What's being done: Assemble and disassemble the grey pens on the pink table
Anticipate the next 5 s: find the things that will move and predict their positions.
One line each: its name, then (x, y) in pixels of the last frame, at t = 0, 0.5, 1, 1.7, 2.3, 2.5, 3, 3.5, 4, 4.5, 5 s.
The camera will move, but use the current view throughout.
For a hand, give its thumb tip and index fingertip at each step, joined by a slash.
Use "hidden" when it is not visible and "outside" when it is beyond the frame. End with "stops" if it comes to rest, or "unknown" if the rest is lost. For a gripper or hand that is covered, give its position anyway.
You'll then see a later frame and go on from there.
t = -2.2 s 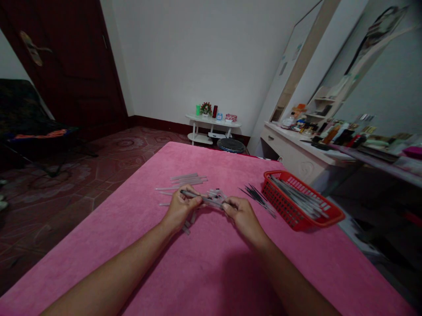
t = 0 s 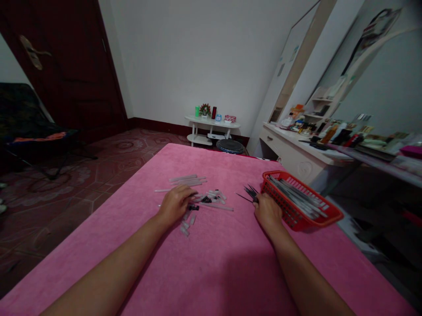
grey pen: (187, 197) (189, 198) (192, 200) (193, 200) (195, 202) (195, 203) (188, 188) (178, 186) stops
thin black pen refill: (247, 199) (227, 200) (220, 203) (222, 201) (220, 203) (219, 204) (199, 184) hidden hidden hidden hidden
bunch of translucent pen caps: (187, 225) (187, 225) (187, 225) (187, 225) (187, 225) (187, 225) (187, 225) (187, 225) (187, 225) (185, 223) (220, 229)
small black pen tips: (194, 208) (194, 208) (194, 208) (194, 208) (194, 208) (194, 208) (194, 208) (203, 211) (213, 214) (213, 219) (213, 219)
left hand: (191, 197)/(198, 195) (195, 197)/(200, 196) (199, 202)/(204, 201) (198, 203)/(203, 201) (199, 204)/(205, 204) (200, 204)/(204, 203) (189, 190)/(193, 187) (182, 187)/(186, 184) stops
right hand: (257, 203)/(256, 201) (236, 202)/(232, 202) (235, 203)/(230, 204) (238, 202)/(233, 203) (236, 204)/(230, 205) (236, 203)/(229, 205) (227, 196)/(225, 192) (195, 209)/(187, 208) (214, 217)/(213, 218) (174, 228)/(174, 216) (223, 221)/(217, 221)

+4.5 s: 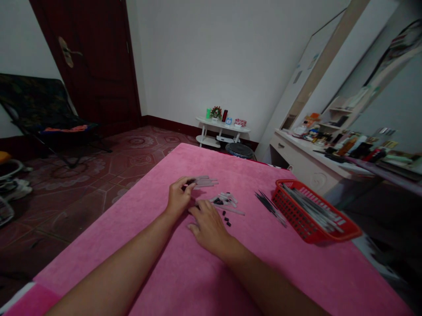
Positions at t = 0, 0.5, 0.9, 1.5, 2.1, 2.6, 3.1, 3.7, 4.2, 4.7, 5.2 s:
grey pen: (189, 183) (192, 185) (199, 189) (213, 201) (217, 205) (219, 206) (221, 208) stops
bunch of translucent pen caps: (199, 221) (233, 232) (241, 235) stops
left hand: (195, 183)/(197, 180) (197, 185)/(200, 182) (203, 191)/(207, 189) (215, 205)/(219, 203) (217, 206)/(221, 204) (219, 209)/(223, 208) (221, 210)/(226, 208) stops
right hand: (189, 225)/(189, 213) (236, 224)/(230, 224) (235, 216)/(229, 213) (230, 207)/(226, 206) (232, 208)/(229, 203) (232, 211)/(227, 206) (232, 208)/(228, 214) (231, 209)/(229, 212) (231, 209)/(229, 217) unknown

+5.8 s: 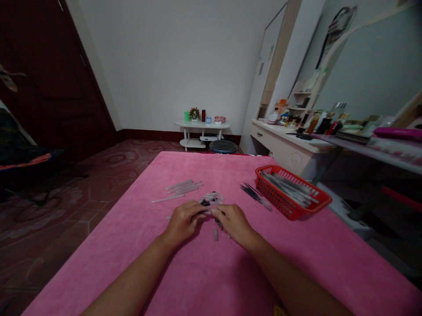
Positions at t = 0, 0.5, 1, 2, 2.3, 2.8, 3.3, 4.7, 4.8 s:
grey pen: (206, 212) (207, 212) (288, 173) hidden hidden hidden hidden hidden hidden
grey pen: (167, 199) (167, 199) (174, 197) (175, 198) (178, 197) (188, 200) (194, 203) (173, 193) (175, 194)
thin black pen refill: hidden hidden hidden hidden hidden (240, 193) (222, 203) hidden hidden
left hand: (206, 215)/(210, 211) (206, 213)/(209, 208) (171, 197)/(174, 193) (173, 199)/(177, 196) (173, 201)/(181, 191) (186, 205)/(196, 200) (192, 206)/(201, 203) (179, 192)/(180, 187) (179, 193)/(181, 187)
right hand: (213, 209)/(215, 222) (216, 207)/(217, 214) (298, 173)/(302, 178) (264, 185)/(262, 183) (255, 202)/(256, 199) (250, 199)/(247, 198) (235, 206)/(229, 207) (235, 202)/(230, 203) (234, 213)/(229, 214)

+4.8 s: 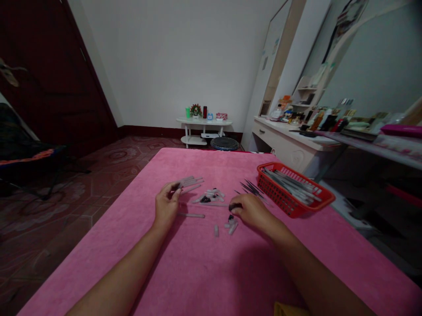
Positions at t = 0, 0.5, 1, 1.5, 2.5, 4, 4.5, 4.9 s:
grey pen: (175, 190) (194, 200) (200, 202) (201, 205) (207, 206) (208, 207) (204, 203) (187, 192)
left hand: (180, 189)/(182, 183) (198, 201)/(205, 199) (200, 205)/(209, 202) (201, 208)/(211, 204) (204, 210)/(214, 205) (206, 212)/(216, 207) (196, 202)/(203, 199) (187, 189)/(182, 187)
right hand: (235, 210)/(230, 211) (236, 216)/(230, 217) (222, 207)/(218, 204) (220, 208)/(217, 205) (219, 204)/(219, 212) (219, 206)/(219, 215) (217, 209)/(216, 216) (214, 237)/(209, 229)

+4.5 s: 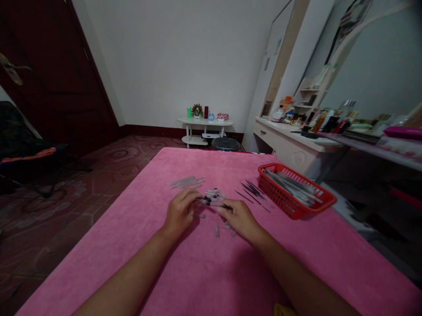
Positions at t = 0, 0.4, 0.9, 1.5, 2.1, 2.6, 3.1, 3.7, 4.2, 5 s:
grey pen: (204, 203) (188, 191) (188, 192) (199, 197) (205, 202) (209, 204) (280, 169) (269, 187) hidden hidden
grey pen barrel: (189, 190) (189, 190) (189, 190) (189, 190) (189, 190) (189, 190) (188, 190) (193, 196) (193, 194) (197, 199)
grey pen: hidden hidden hidden hidden hidden hidden hidden hidden (238, 192) (257, 184)
translucent pen cap: (217, 230) (217, 231) (222, 206) (223, 202) (225, 204) (223, 205) hidden hidden hidden hidden
left hand: (197, 202)/(204, 199) (188, 189)/(183, 187) (188, 189)/(183, 188) (196, 193)/(190, 193) (204, 200)/(191, 200) (210, 205)/(199, 204) (191, 196)/(193, 190) (186, 200)/(192, 195) (187, 197)/(193, 197) (198, 201)/(202, 200)
right hand: (217, 209)/(217, 216) (214, 237)/(210, 229) (222, 214)/(220, 214) (222, 207)/(219, 203) (225, 209)/(222, 209) (222, 210)/(222, 210) (285, 174)/(286, 174) (242, 198)/(238, 197) (250, 197)/(249, 193) (240, 193)/(242, 191)

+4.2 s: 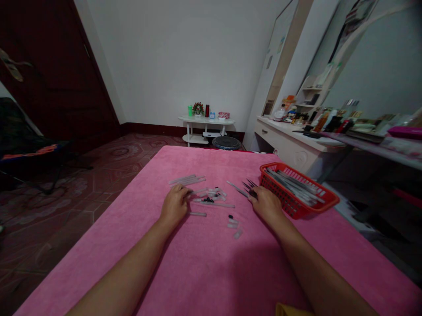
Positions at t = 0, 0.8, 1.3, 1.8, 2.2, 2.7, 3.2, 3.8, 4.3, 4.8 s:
grey pen barrel: (195, 192) (199, 197) (214, 207) (214, 208) (210, 201) (203, 196) (203, 196) (203, 198) (205, 200) (205, 200)
grey pen: (240, 191) (259, 183) (243, 196) (274, 170) (296, 175) hidden hidden hidden hidden hidden
thin black pen refill: (248, 197) (248, 197) (248, 197) (248, 197) (248, 197) (248, 197) (248, 197) (248, 197) (244, 198) (238, 196)
left hand: (189, 196)/(194, 195) (200, 199)/(204, 199) (218, 217)/(226, 218) (212, 210)/(218, 210) (207, 206)/(211, 203) (200, 200)/(204, 196) (201, 201)/(204, 197) (202, 202)/(205, 198) (204, 203)/(207, 200) (204, 204)/(208, 200)
right hand: (252, 196)/(251, 192) (242, 192)/(244, 191) (228, 200)/(224, 198) (284, 169)/(283, 169) (293, 174)/(293, 171) (232, 199)/(225, 197) (235, 199)/(232, 198) (234, 215)/(230, 215) (247, 204)/(246, 200) (248, 200)/(243, 201)

